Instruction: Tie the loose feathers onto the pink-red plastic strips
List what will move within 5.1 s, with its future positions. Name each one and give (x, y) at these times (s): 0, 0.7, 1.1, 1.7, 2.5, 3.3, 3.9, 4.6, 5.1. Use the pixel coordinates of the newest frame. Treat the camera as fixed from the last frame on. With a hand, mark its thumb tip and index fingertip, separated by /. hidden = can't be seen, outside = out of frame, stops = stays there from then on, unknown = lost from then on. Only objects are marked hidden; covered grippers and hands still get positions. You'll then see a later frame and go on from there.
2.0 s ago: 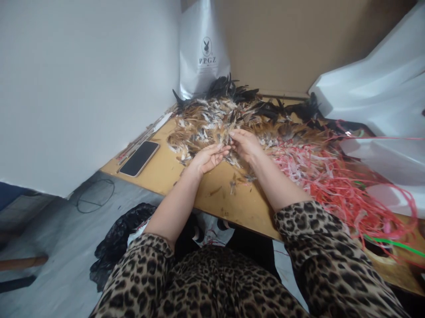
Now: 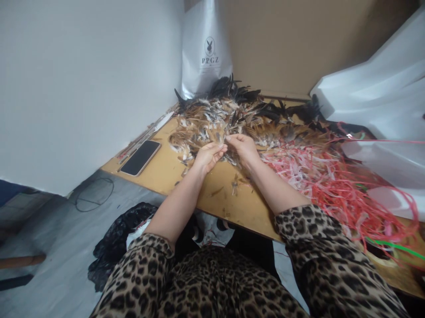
bunch of brown feathers: (216, 136) (220, 137) (224, 136) (215, 136) (208, 134) (208, 138) (217, 140) stops
left hand: (223, 145)/(223, 145) (228, 149)/(229, 150) (231, 151)/(231, 150) (221, 144)/(224, 143) (216, 140)/(218, 139) (217, 142)/(220, 141) (223, 148)/(226, 145) stops
right hand: (227, 137)/(227, 139) (225, 144)/(228, 146) (223, 144)/(231, 149) (223, 149)/(222, 141) (235, 152)/(235, 153) (232, 150)/(232, 151) (230, 137)/(231, 138) (227, 140)/(227, 141) (233, 135)/(233, 137)

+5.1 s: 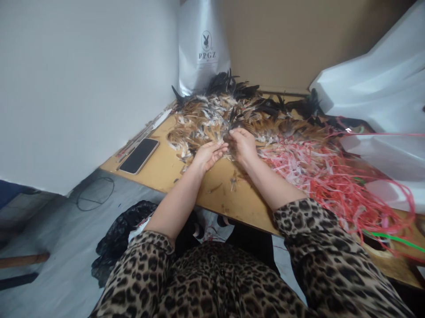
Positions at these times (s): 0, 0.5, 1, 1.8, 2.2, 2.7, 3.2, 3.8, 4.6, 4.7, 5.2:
right hand: (231, 131)/(231, 133) (227, 138)/(228, 139) (224, 139)/(228, 141) (223, 141)/(230, 143) (221, 140)/(227, 143) (221, 140)/(227, 142) (230, 140)/(231, 142) (238, 158)/(241, 156) (225, 139)/(228, 141) (225, 139)/(228, 141) (231, 133)/(235, 135)

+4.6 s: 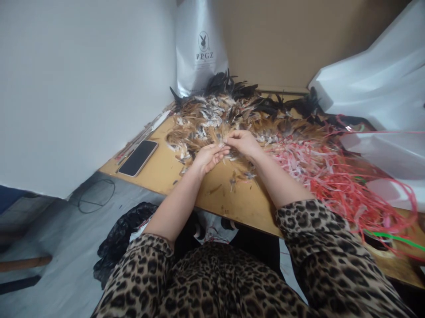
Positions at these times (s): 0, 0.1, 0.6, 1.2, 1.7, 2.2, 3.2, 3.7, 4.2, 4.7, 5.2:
bunch of brown feathers: (218, 137) (218, 137) (216, 138) (214, 135) (219, 136) (219, 137) (226, 134) (226, 134) (228, 134) (210, 129) (206, 128)
left hand: (224, 145)/(226, 145) (224, 145)/(226, 146) (225, 146)/(225, 147) (221, 142)/(222, 144) (225, 144)/(224, 148) (226, 145)/(225, 149) (231, 146)/(231, 151) (230, 148)/(232, 153) (229, 148)/(231, 153) (216, 137)/(218, 138) (213, 135)/(215, 136)
right hand: (223, 140)/(226, 142) (223, 140)/(226, 142) (229, 133)/(233, 136) (227, 140)/(229, 140) (224, 149)/(228, 146) (224, 145)/(228, 144) (228, 142)/(231, 144) (226, 142)/(230, 148) (226, 142)/(228, 147) (235, 148)/(234, 152) (222, 151)/(224, 154)

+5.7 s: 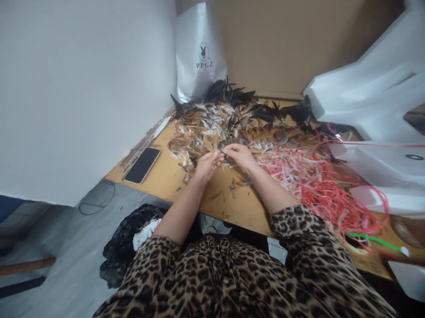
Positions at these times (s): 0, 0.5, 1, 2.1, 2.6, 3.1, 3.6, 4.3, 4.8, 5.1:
right hand: (224, 150)/(224, 151) (221, 156)/(225, 156) (223, 153)/(227, 154) (226, 159)/(227, 161) (227, 152)/(230, 152) (221, 152)/(224, 154) (222, 152)/(223, 153) (223, 152)/(221, 154) (222, 153)/(222, 153) (219, 157)/(220, 153)

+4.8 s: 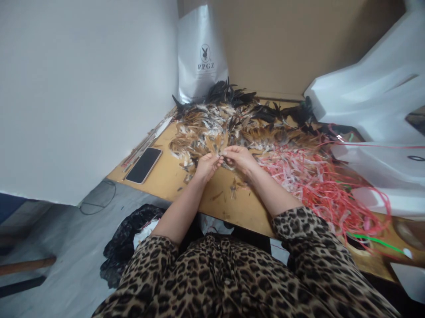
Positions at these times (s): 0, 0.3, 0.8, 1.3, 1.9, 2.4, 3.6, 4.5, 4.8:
bunch of brown feathers: (215, 146) (215, 146) (217, 147) (221, 149) (224, 150) (216, 146) (218, 147) (226, 149) (228, 148)
left hand: (221, 155)/(220, 157) (220, 154)/(218, 156) (222, 157)/(223, 158) (225, 159)/(225, 161) (228, 160)/(225, 165) (222, 155)/(222, 160) (224, 158)/(224, 160) (231, 163)/(230, 166) (229, 161)/(230, 163)
right hand: (223, 153)/(223, 153) (221, 157)/(221, 154) (224, 155)/(226, 157) (227, 157)/(228, 161) (232, 147)/(233, 148) (227, 151)/(229, 155) (223, 154)/(223, 154) (225, 158)/(229, 160) (226, 155)/(228, 158)

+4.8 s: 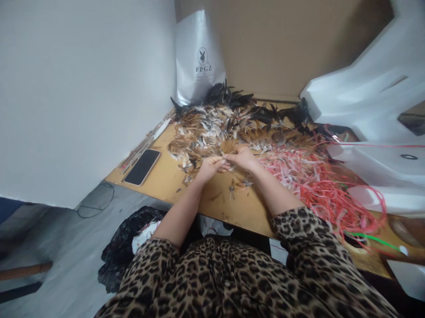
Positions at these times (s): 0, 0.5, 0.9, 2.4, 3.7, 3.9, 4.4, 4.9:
bunch of brown feathers: (226, 148) (221, 148) (216, 146) (212, 146) (215, 146) (214, 145) (211, 145) (224, 150)
left hand: (227, 162)/(228, 164) (223, 159)/(224, 163) (220, 156)/(221, 158) (218, 156)/(219, 155) (220, 157)/(222, 157) (218, 156)/(220, 155) (217, 157)/(219, 157) (227, 162)/(228, 164)
right hand: (224, 156)/(226, 159) (222, 155)/(225, 156) (221, 159)/(223, 161) (220, 157)/(223, 157) (243, 158)/(242, 157) (241, 157)/(241, 159) (234, 160)/(235, 162) (231, 165)/(232, 162)

